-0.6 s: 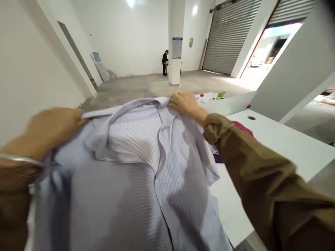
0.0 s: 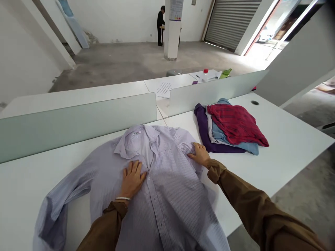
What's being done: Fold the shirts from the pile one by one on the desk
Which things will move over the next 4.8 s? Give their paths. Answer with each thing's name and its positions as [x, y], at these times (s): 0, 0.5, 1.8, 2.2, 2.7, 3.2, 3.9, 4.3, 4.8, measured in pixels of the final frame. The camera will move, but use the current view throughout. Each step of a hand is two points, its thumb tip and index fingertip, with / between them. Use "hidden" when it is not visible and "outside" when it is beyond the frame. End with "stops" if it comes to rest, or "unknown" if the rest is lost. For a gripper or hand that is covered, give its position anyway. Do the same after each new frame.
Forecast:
lavender striped button-up shirt: [154, 195] [156, 193] [150, 202] [148, 207] [151, 211] [150, 193] [150, 185] stops
left hand: [145, 172]/[142, 163] [145, 171]/[142, 161] outside outside [141, 212]/[143, 199] [135, 163]/[135, 155] [137, 150]/[140, 140] [137, 145]/[137, 136] [136, 145]/[138, 136]
right hand: [189, 153]/[191, 144] [200, 135]/[197, 126] [202, 241]/[199, 231] [199, 242]/[195, 235] [178, 182]/[176, 176] [158, 141]/[154, 138] [142, 135]/[141, 135] [139, 137]/[138, 138] [140, 140]/[136, 139]

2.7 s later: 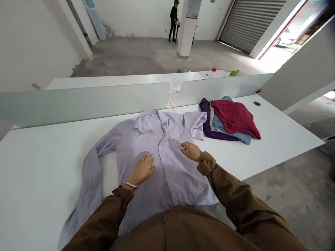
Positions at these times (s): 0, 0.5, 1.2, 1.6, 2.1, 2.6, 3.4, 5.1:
lavender striped button-up shirt: [160, 167] [159, 159] [159, 154] [159, 153] [159, 153] [159, 154] [160, 153] [163, 148]
left hand: [153, 166]/[154, 160] [148, 138]/[149, 132] [150, 128]/[153, 121] [150, 125]/[151, 118] [150, 125]/[152, 118] [148, 126]/[150, 119] [153, 129]/[152, 123] [153, 130]/[152, 126]
right hand: [182, 150]/[180, 147] [168, 123]/[165, 121] [155, 117]/[155, 118] [153, 119]/[152, 120] [153, 122]/[150, 121] [153, 122]/[149, 121] [158, 121]/[155, 118] [209, 111]/[206, 109]

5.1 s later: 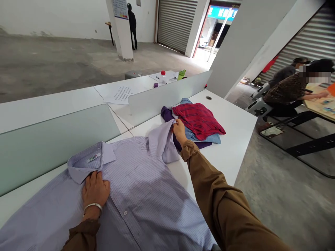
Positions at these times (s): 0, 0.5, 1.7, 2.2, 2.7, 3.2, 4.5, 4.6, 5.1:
lavender striped button-up shirt: [128, 213] [130, 208] [131, 224] [139, 220] [128, 221] [129, 215] [132, 209] [128, 214] [129, 218]
left hand: [105, 180]/[101, 171] [105, 179]/[101, 171] [104, 179]/[101, 170] [105, 184]/[104, 176] [109, 250]/[113, 248] [37, 227]/[37, 226] [141, 183]/[139, 172] [126, 191]/[124, 180] outside/[42, 245]
right hand: [174, 124]/[170, 121] [184, 126]/[182, 129] [149, 160]/[146, 155] [149, 144]/[142, 142] [144, 141]/[143, 142] [142, 140]/[139, 136] [139, 157]/[139, 148] stops

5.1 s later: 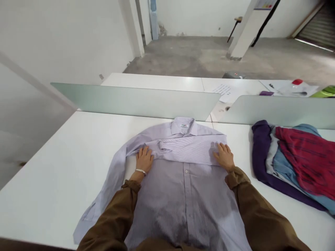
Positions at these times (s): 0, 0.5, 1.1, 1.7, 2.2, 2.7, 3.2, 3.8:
lavender striped button-up shirt: [186, 180] [183, 186] [177, 212] [185, 215] [185, 188] [185, 184] [186, 181] [186, 180]
left hand: [153, 156]/[152, 150] [117, 207]/[109, 199] [63, 189]/[63, 193] [171, 123]/[177, 127] [159, 149]/[159, 144] [157, 154]/[155, 146] stops
right hand: [214, 151]/[216, 144] [256, 221]/[260, 211] [241, 232]/[240, 221] [239, 228]/[236, 221] [229, 191]/[226, 187] [212, 158]/[215, 156] [216, 150]/[219, 149] [225, 141]/[224, 138]

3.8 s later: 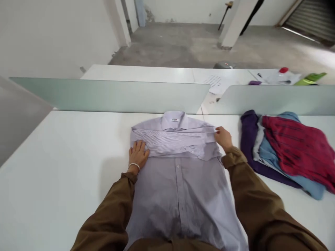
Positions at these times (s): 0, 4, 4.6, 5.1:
lavender striped button-up shirt: [179, 174] [173, 220] [169, 183] [172, 179]
left hand: [148, 151]/[145, 143] [77, 210]/[83, 214] [134, 155]/[139, 158] [140, 147]/[144, 146]
right hand: [216, 134]/[215, 130] [293, 212]/[294, 216] [218, 155]/[216, 155] [215, 151]/[214, 150]

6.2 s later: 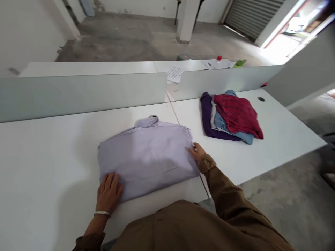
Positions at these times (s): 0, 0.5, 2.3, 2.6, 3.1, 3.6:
lavender striped button-up shirt: [147, 159] [150, 161] [112, 191] [117, 180] [122, 177] [132, 171]
left hand: [122, 186]/[119, 175] [160, 198]/[159, 184] unknown
right hand: [188, 151]/[192, 146] [193, 166]/[194, 164] [128, 149]/[133, 138] [107, 167]/[111, 152] [120, 167]/[120, 156] [147, 184]/[152, 171]

